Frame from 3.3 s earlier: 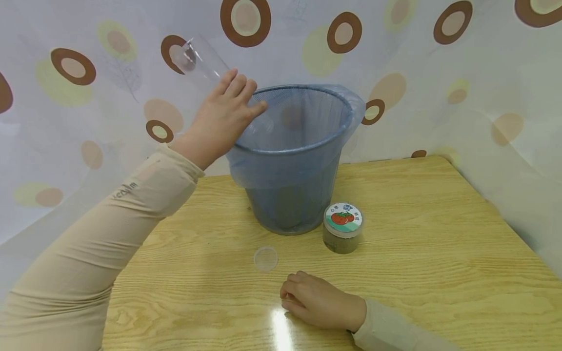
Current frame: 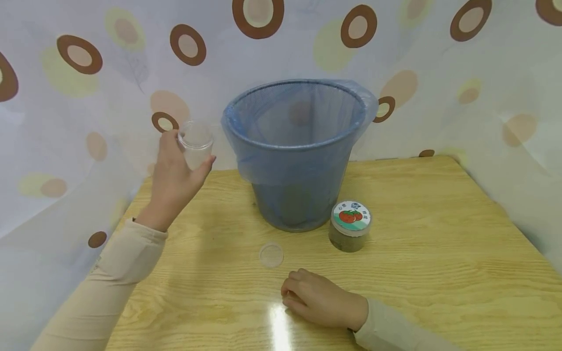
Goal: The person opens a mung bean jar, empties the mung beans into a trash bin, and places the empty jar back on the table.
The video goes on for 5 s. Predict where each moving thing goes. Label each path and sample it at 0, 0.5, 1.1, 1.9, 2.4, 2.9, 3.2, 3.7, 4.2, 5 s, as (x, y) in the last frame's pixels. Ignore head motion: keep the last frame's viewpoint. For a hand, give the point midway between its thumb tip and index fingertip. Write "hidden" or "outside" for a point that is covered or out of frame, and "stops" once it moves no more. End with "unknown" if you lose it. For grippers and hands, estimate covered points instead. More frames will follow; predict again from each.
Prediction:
tall clear plastic jar: hidden (205, 184) (217, 205) (218, 209) stops

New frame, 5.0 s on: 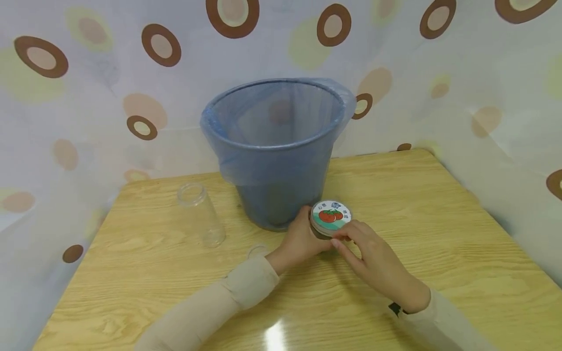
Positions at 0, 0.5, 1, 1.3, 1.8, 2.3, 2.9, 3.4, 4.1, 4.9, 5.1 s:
short wide jar of mung beans: (328, 225) (311, 224) (306, 227) (304, 226) (307, 229) (306, 233) (307, 229) (306, 229) (309, 230) (307, 226) (307, 226)
jar lid with tomato label: (331, 215) (315, 211) (311, 216) (311, 215) (314, 218) (316, 224) (309, 214) (311, 217) (317, 220) (314, 214) (314, 213)
left hand: (333, 223) (316, 220) (310, 224) (309, 222) (311, 228) (315, 233) (315, 226) (313, 225) (316, 232) (314, 224) (314, 221)
right hand: (338, 239) (326, 218) (310, 212) (305, 210) (308, 213) (309, 223) (317, 211) (312, 212) (319, 217) (318, 212) (315, 211)

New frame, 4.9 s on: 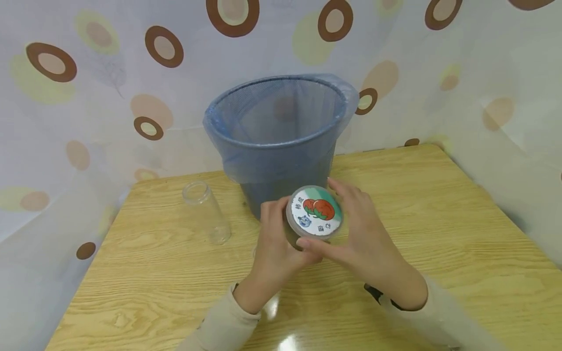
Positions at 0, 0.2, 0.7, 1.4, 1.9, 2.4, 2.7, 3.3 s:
jar lid with tomato label: (315, 212) (315, 211) (318, 216) (320, 221) (318, 215) (320, 217) (319, 219) (336, 210)
right hand: (320, 209) (317, 208) (316, 212) (320, 215) (317, 209) (317, 215) (316, 217) (333, 208)

